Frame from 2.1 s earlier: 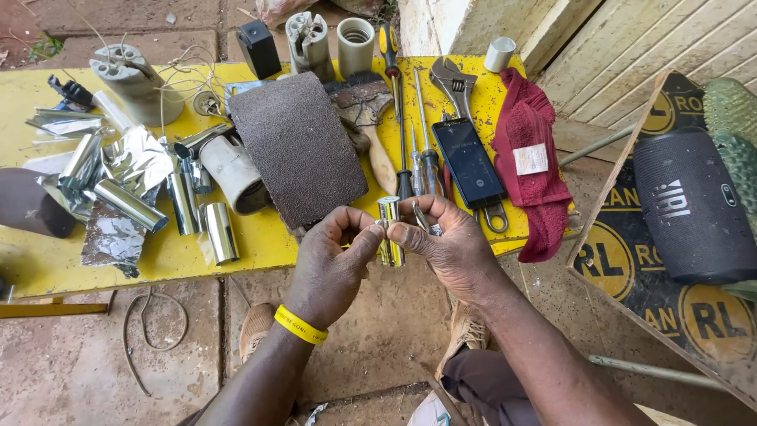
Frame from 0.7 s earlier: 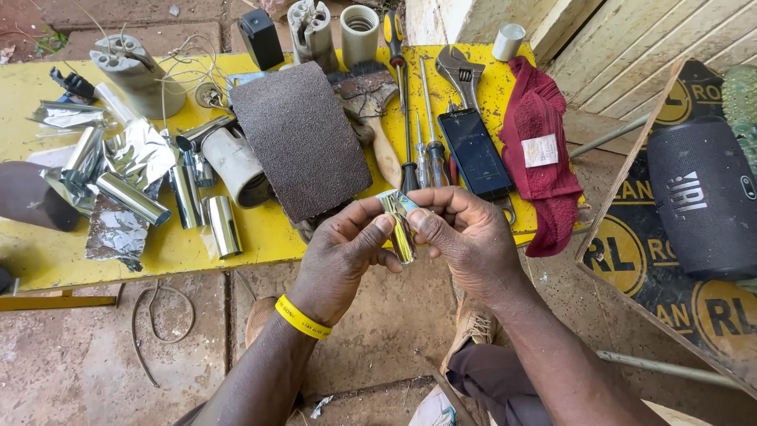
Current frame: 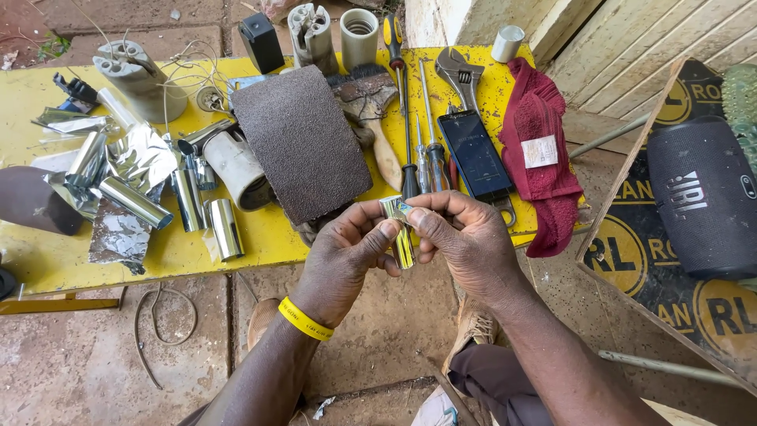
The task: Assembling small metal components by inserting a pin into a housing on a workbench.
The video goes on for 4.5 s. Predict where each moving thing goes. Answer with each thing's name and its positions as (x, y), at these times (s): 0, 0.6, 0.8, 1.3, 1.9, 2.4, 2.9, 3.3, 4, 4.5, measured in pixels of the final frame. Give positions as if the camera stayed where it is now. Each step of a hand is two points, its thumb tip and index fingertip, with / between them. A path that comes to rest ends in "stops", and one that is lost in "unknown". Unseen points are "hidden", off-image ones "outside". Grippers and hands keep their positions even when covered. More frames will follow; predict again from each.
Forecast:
small flat metal blade: (403, 211) (411, 216) (412, 220) (413, 221) (413, 222) (409, 222) hidden hidden (410, 222) (408, 229)
left hand: (395, 222)/(402, 209) (394, 225)/(395, 214) (398, 227)/(396, 217) (396, 228)/(396, 221) (399, 234)/(394, 224) (397, 232)/(392, 223) (400, 234)/(393, 224) (399, 233)/(393, 224) (388, 222)/(398, 205) (390, 225)/(393, 211)
right hand: (413, 214)/(410, 207) (420, 220)/(411, 217) (419, 219)/(408, 218) (418, 220)/(407, 221) (421, 221)/(410, 233) (419, 221)/(408, 240) (417, 214)/(415, 241) stops

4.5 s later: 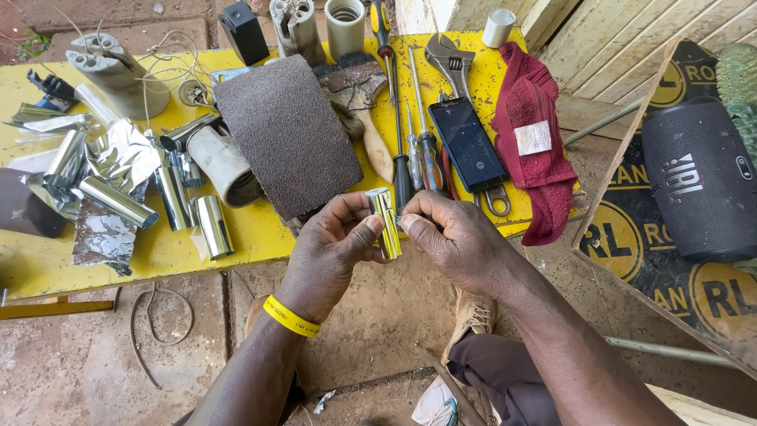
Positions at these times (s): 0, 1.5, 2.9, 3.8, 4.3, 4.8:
small flat metal blade: (400, 221) hidden (425, 204) (420, 203) (423, 202) (427, 210)
left hand: (381, 218)/(384, 203) (376, 211)/(368, 199) (385, 219)/(389, 205) (377, 208)/(378, 210) (370, 208)/(365, 184) (372, 204)/(375, 207)
right hand: (412, 213)/(407, 232) (402, 208)/(400, 234) (385, 219)/(387, 199) (393, 216)/(394, 212) (391, 218)/(392, 203) (389, 227)/(393, 204)

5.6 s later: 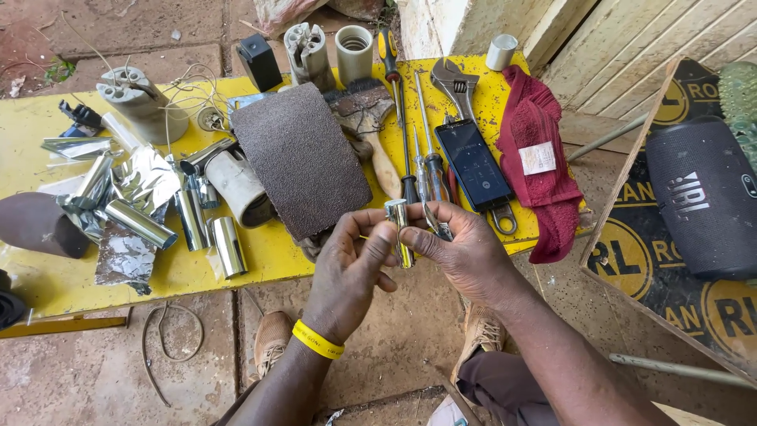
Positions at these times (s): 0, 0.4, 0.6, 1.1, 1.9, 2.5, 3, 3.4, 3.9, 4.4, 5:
shiny metallic foil roll: (400, 233) (395, 236) (395, 235) (389, 239) (385, 233) (388, 238) (387, 237) (379, 230) (377, 228) (377, 226) (390, 231)
small flat metal blade: (435, 221) (437, 220) (436, 218) (434, 225) (411, 216) (410, 222) (421, 229) (426, 237) (426, 246) (424, 253) (432, 233)
left hand: (390, 226)/(390, 218) (382, 226)/(385, 236) (384, 227)/(382, 236) (387, 233)/(391, 224) (376, 226)/(381, 203) (383, 230)/(392, 213) (382, 229)/(388, 210) (374, 225)/(384, 208) (368, 221)/(373, 198) (369, 220)/(374, 196) (387, 236)/(382, 206)
right hand: (395, 228)/(396, 212) (403, 231)/(413, 224) (405, 229)/(411, 223) (398, 237)/(406, 230) (420, 222)/(411, 216) (418, 224)/(410, 219) (415, 226)/(406, 220) (407, 238)/(395, 230) (410, 243)/(399, 238) (415, 250)/(403, 248) (406, 234)/(410, 235)

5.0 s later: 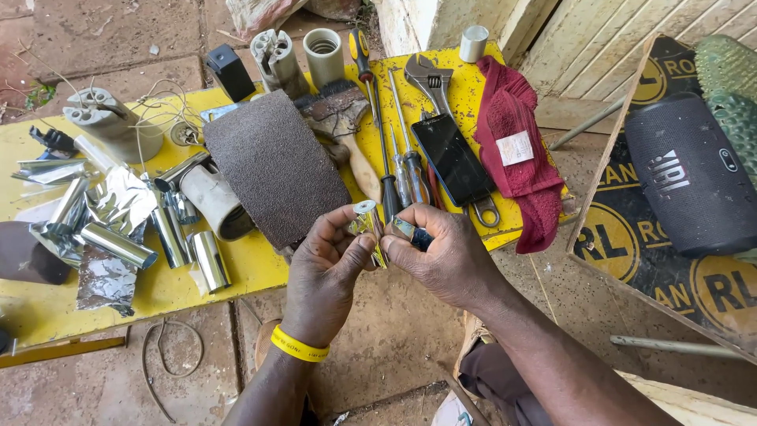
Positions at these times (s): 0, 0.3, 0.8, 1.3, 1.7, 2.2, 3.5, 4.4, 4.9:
small flat metal blade: (412, 233) (413, 232) (416, 253) (409, 226) (406, 238) (397, 253) (404, 253) stops
left hand: (368, 239)/(361, 210) (375, 241)/(369, 209) (366, 234)/(362, 204) (376, 242)/(369, 206) (373, 241)/(369, 208) (377, 239)/(368, 204) (375, 244)/(380, 208) (380, 240)/(381, 210) (380, 242)/(392, 219)
right hand: (386, 236)/(391, 237) (389, 238)/(393, 243) (398, 272)/(403, 274) (409, 225)/(394, 217) (400, 232)/(398, 226) (385, 243)/(387, 237) (394, 229)/(395, 221) (394, 236)/(396, 229) (396, 234)/(401, 233)

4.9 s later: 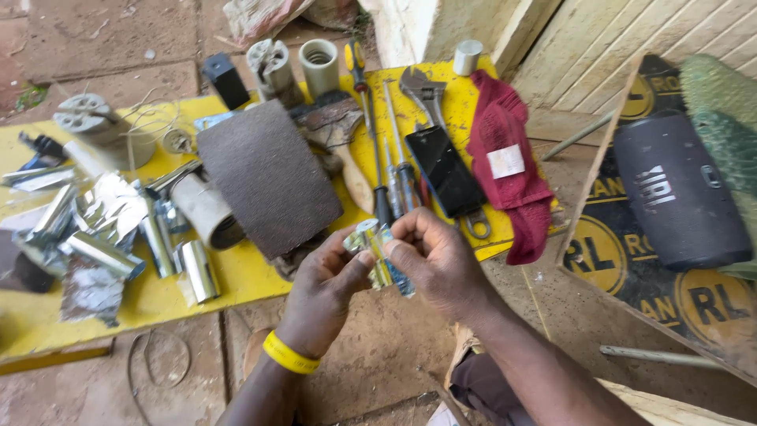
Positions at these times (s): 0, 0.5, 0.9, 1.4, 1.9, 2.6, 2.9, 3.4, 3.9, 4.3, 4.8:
shiny metallic foil roll: (374, 252) (363, 248) (368, 251) (372, 253) (375, 255) (379, 261) (378, 262) (378, 266) stops
small flat metal blade: (397, 269) (403, 246) (400, 256) (395, 265) (397, 266) (398, 264) (401, 264) (407, 261) stops
left hand: (371, 253)/(382, 230) (360, 254)/(366, 224) (365, 251)/(372, 225) (370, 253)/(378, 227) (372, 255)/(382, 226) (375, 259)/(388, 236) (374, 260)/(389, 237) (384, 257)/(393, 234) (382, 259)/(392, 239) (378, 260)/(388, 242) (379, 258)/(388, 254)
right hand: (387, 245)/(391, 245) (404, 232)/(403, 234) (392, 243)/(396, 246) (388, 244)/(394, 246) (389, 242)/(395, 244) (392, 239)/(398, 238) (394, 239)/(401, 237) (398, 233)/(402, 232) (393, 239)/(398, 237) stops

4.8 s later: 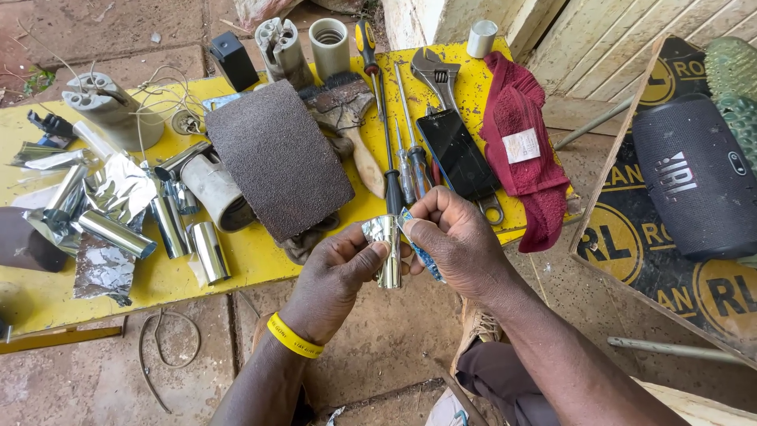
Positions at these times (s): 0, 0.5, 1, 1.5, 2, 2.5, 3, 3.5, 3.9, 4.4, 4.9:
shiny metallic foil roll: (388, 251) (388, 252) (384, 248) (380, 246) (375, 241) (369, 234) (367, 228) (367, 224) (361, 225) (369, 229) (376, 229)
small flat metal blade: (421, 247) (422, 251) (417, 254) (410, 255) (395, 252) (393, 256) (410, 272) (422, 246) (414, 220) (626, 161) outside
left hand: (394, 240)/(402, 237) (401, 235)/(404, 243) (395, 239)/(406, 230) (390, 234)/(403, 222) (375, 235)/(384, 217) (365, 227)/(372, 204) (358, 224)/(362, 199) (362, 222)/(364, 192) (358, 223)/(370, 203) (362, 230)/(369, 202) (372, 228)/(378, 202)
right hand: (406, 226)/(410, 222) (405, 230)/(410, 226) (405, 238)/(407, 234) (403, 249)/(403, 243) (396, 259)/(394, 255) (395, 266)/(393, 260) (393, 262)/(389, 256) (411, 238)/(407, 235) (409, 229)/(405, 218) (591, 155)/(599, 141) (749, 172)/outside

